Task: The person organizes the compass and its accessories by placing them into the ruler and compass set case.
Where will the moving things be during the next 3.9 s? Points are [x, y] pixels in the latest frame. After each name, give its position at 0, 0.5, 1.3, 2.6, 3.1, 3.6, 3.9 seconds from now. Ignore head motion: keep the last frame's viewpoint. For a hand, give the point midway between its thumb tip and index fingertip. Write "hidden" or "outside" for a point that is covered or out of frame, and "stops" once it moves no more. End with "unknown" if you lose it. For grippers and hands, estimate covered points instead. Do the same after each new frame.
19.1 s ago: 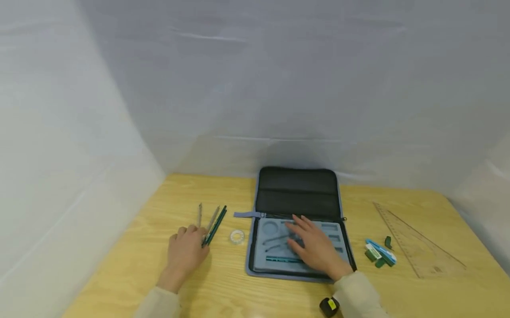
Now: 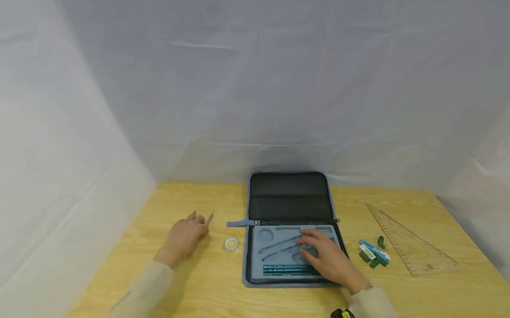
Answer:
silver metal compass: [206, 226] [206, 235] [207, 235] [245, 226] [261, 229] [283, 238] [296, 243]
left hand: [200, 232] [204, 233] [200, 230] [237, 224] [251, 229] [271, 238] [283, 242]
right hand: [290, 247] [292, 248] [296, 250] [301, 250] [304, 250] [309, 248] [313, 249]

